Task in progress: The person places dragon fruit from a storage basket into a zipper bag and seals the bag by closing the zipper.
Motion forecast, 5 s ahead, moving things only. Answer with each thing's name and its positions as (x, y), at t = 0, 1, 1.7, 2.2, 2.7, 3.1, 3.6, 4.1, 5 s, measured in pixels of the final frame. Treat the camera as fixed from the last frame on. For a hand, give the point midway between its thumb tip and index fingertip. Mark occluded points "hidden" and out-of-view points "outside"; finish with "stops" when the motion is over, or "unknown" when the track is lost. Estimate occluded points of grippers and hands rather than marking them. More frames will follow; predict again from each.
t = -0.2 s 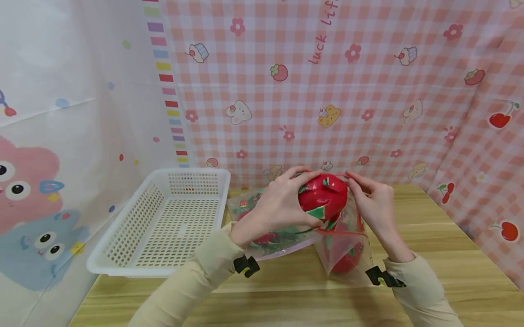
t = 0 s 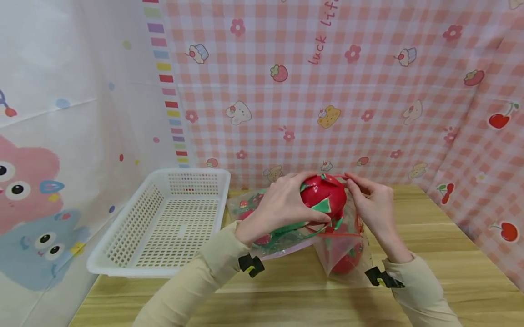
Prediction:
red dragon fruit with green leaves: (323, 199) (325, 201) (331, 208) (330, 217) (338, 206) (333, 209) (332, 215) (332, 217) (332, 211)
left hand: (319, 193) (323, 188) (316, 184) (302, 224) (306, 200) (310, 199) (313, 212) (305, 187) (302, 183)
right hand: (342, 176) (335, 180) (343, 178) (349, 176) (359, 167) (357, 172) (351, 173) (356, 173) (372, 216)

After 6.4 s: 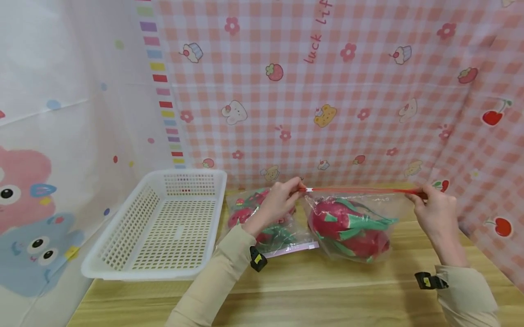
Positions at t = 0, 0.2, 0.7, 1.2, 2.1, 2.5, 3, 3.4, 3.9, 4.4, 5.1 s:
red dragon fruit with green leaves: (332, 219) (332, 221) (331, 221) (326, 222) (325, 225) (326, 225) (330, 224) (330, 224) (330, 225) (328, 241) (329, 226)
clear bag with red zipper: (354, 224) (354, 225) (352, 225) (356, 225) (359, 225) (359, 224) (353, 229) (353, 229) (353, 231) (350, 250) (349, 234)
left hand: (302, 190) (302, 193) (305, 194) (304, 194) (302, 195) (302, 196) (293, 198) (290, 198) (292, 201) (325, 239) (342, 236)
right hand: (402, 192) (400, 192) (390, 192) (316, 192) (305, 194) (310, 195) (344, 195) (384, 193) (405, 199) (373, 236) (365, 229)

